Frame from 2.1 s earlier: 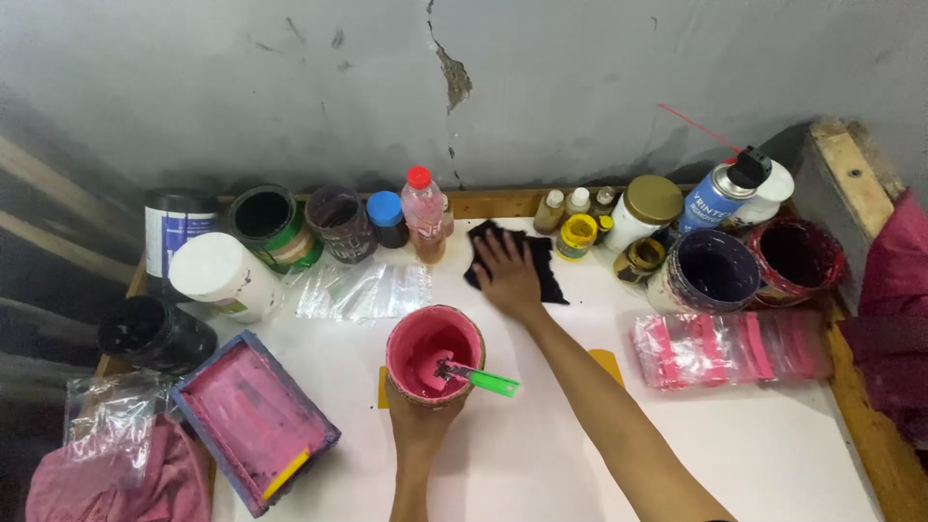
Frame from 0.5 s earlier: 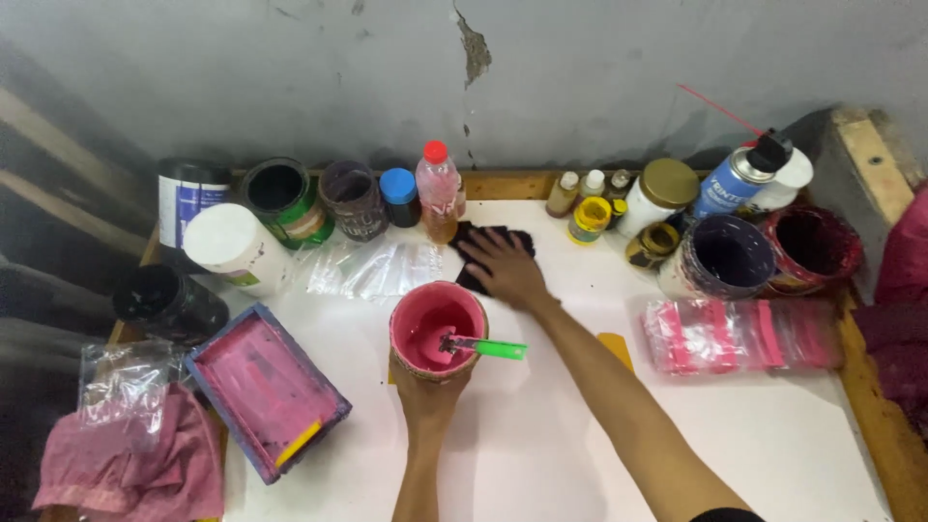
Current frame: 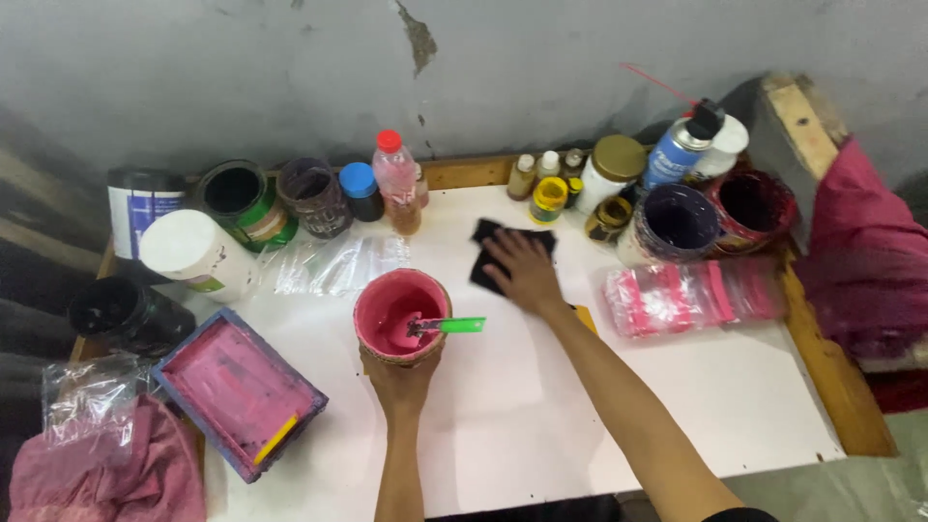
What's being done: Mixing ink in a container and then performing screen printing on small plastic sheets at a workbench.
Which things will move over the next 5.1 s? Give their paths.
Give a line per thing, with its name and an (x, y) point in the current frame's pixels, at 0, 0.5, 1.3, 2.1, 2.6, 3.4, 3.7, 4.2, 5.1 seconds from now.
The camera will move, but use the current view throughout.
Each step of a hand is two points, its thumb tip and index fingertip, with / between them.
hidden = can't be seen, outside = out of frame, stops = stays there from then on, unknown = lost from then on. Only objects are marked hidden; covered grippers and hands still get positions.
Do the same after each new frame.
tub of pink ink: (402, 316) (404, 319) (405, 316) (407, 317) (407, 321) (522, 366) (514, 360) (502, 355) (505, 360)
green-handled spatula: (445, 325) (447, 323) (448, 324) (448, 323) (446, 325) (564, 408) (554, 404) (553, 403) (553, 418)
black cloth: (512, 258) (535, 305) (494, 236) (540, 399) (518, 431) (680, 427) stops
left hand: (438, 335)/(383, 303) (447, 346)/(367, 320) (450, 337)/(377, 307) (452, 339)/(376, 316) (460, 342)/(379, 322) (553, 375)/(500, 321) (532, 380)/(476, 335) (523, 376)/(457, 334) (522, 380)/(460, 347)
right hand: (485, 267)/(484, 241) (505, 313)/(505, 282) (464, 237)/(463, 212) (514, 417)/(504, 383) (470, 440)/(470, 401) (561, 437)/(591, 361) (543, 416)/(552, 401) (555, 410)/(560, 385) (554, 439)/(542, 407)

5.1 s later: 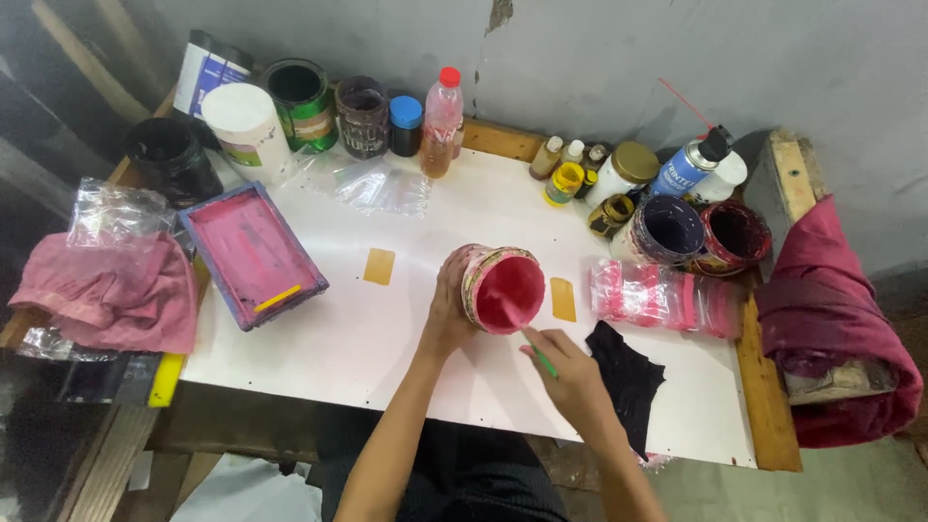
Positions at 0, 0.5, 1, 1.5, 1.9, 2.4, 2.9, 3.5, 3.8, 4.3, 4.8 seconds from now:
green-handled spatula: (529, 338) (534, 343) (551, 334) (540, 331) (550, 335) (535, 346) (512, 350) (529, 326) (542, 310) (525, 319) (536, 305)
left hand: (507, 312)/(466, 261) (508, 314)/(480, 263) (506, 308)/(490, 269) (504, 307)/(476, 263) (506, 309)/(476, 263) (504, 311)/(485, 269) (502, 304)/(472, 260) stops
right hand: (525, 354)/(522, 327) (524, 355)/(524, 338) (545, 344)/(540, 322) (540, 327)/(532, 324) (567, 335)/(553, 328) (545, 344)/(535, 337) (504, 355)/(499, 340) (524, 333)/(519, 319) (532, 304)/(529, 300) (531, 313)/(521, 317) (553, 305)/(537, 298)

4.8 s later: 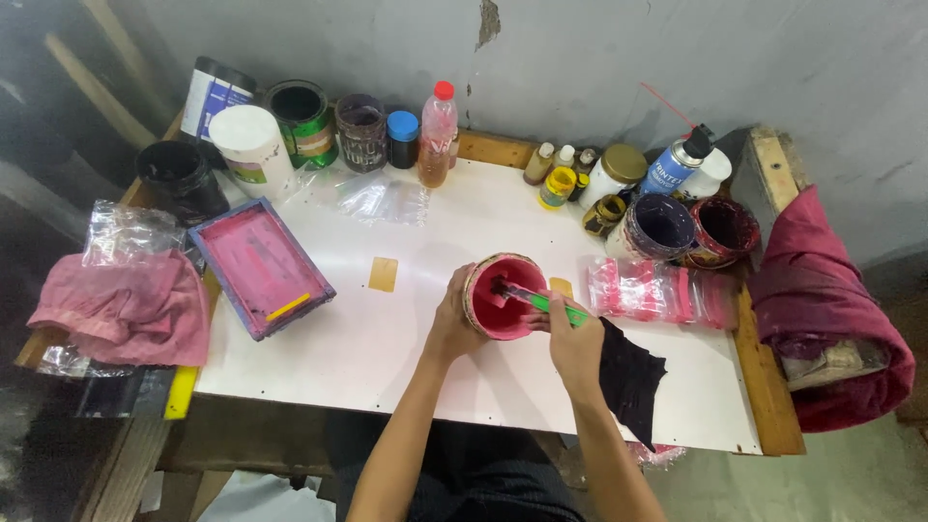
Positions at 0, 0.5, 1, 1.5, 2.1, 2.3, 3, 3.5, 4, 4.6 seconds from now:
green-handled spatula: (539, 302) (531, 327) (525, 350) (551, 340) (568, 326) (556, 344) (573, 333) (564, 347) (541, 345) (532, 325)
left hand: (514, 325)/(476, 267) (516, 324)/(479, 270) (516, 319)/(481, 270) (513, 321)/(484, 272) (503, 306)/(486, 270) (504, 310)/(490, 275) (502, 302)/(483, 267) (508, 308)/(485, 268) (508, 310)/(488, 271) (515, 312)/(477, 264)
right hand: (556, 300)/(540, 295) (533, 334)/(520, 321) (512, 362)/(503, 348) (547, 350)/(538, 334) (566, 342)/(559, 324) (558, 354)/(549, 341) (574, 350)/(567, 331) (565, 357)/(555, 344) (540, 355)/(533, 346) (526, 334)/(520, 317)

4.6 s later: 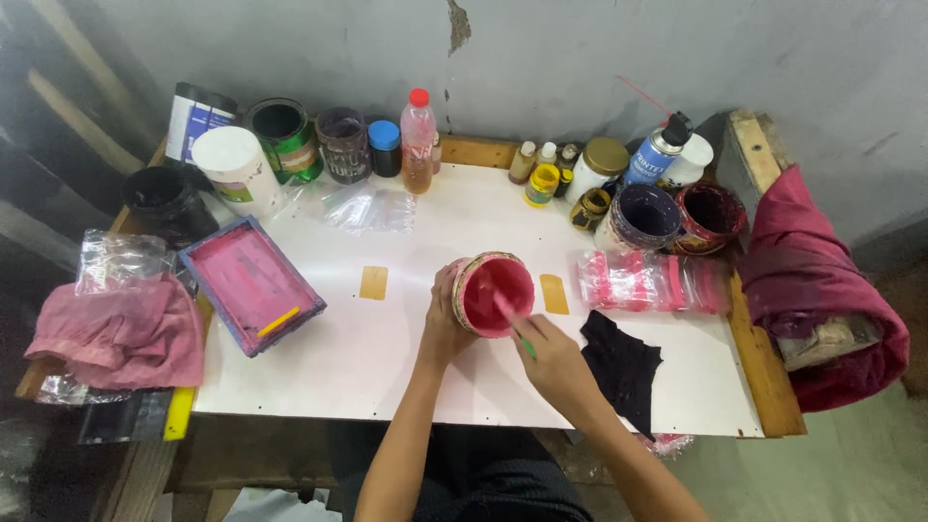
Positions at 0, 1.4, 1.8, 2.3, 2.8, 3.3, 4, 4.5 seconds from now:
green-handled spatula: (515, 323) (523, 338) (527, 327) (521, 324) (538, 331) (534, 337) (541, 334) (503, 353)
left hand: (501, 311)/(459, 266) (500, 317)/(472, 274) (503, 320)/(466, 272) (503, 326)/(461, 276) (499, 324)/(454, 273) (497, 321)/(458, 274) (501, 326)/(462, 275) (505, 334)/(464, 273)
right hand: (509, 332)/(503, 316) (514, 341)/(508, 329) (530, 326)/(519, 325) (538, 325)/(524, 323) (555, 343)/(544, 326) (542, 346)/(534, 327) (546, 348)/(540, 325) (499, 368)/(491, 351)

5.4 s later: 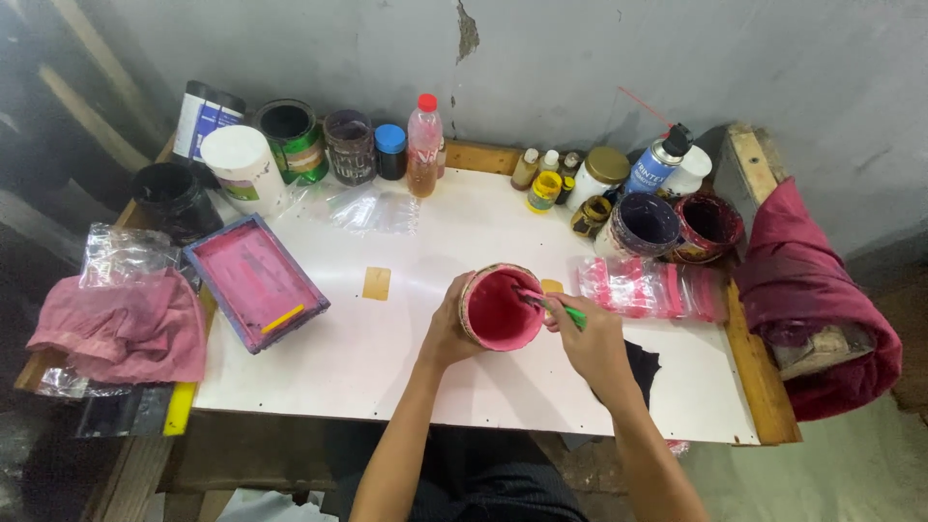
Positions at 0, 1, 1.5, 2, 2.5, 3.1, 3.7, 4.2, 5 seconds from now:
green-handled spatula: (550, 304) (528, 331) (524, 353) (537, 337) (541, 336) (536, 337) (525, 330) (548, 331) (539, 333)
left hand: (513, 346)/(477, 270) (510, 343)/(476, 274) (515, 334)/(481, 276) (512, 338)/(481, 276) (513, 330)/(486, 277) (501, 320)/(480, 279) (506, 319)/(469, 273) (508, 323)/(470, 272) (500, 318)/(471, 273)
right hand: (547, 304)/(545, 299) (526, 345)/(519, 334) (517, 365)/(515, 354) (533, 351)/(531, 340) (536, 347)/(535, 334) (531, 343)/(525, 332) (542, 325)/(527, 323) (558, 330)/(550, 325) (534, 343)/(530, 328)

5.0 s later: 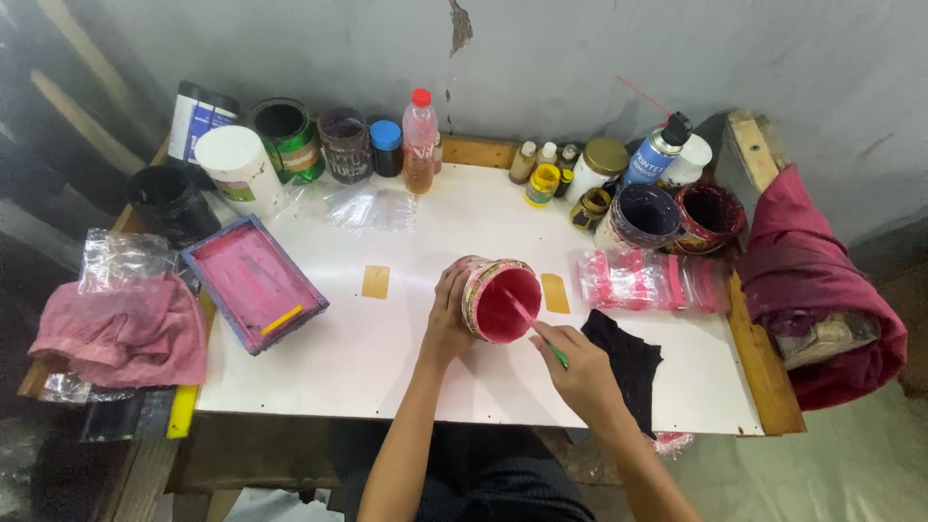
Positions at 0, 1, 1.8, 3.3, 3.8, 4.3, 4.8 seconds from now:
green-handled spatula: (538, 329) (558, 316) (547, 323) (514, 323) (523, 326) (538, 324) (532, 303)
right hand: (534, 339)/(529, 324) (566, 336)/(556, 323) (545, 335)/(537, 319) (507, 330)/(502, 316) (522, 346)/(521, 333) (535, 332)/(533, 326) (534, 326)/(532, 314)

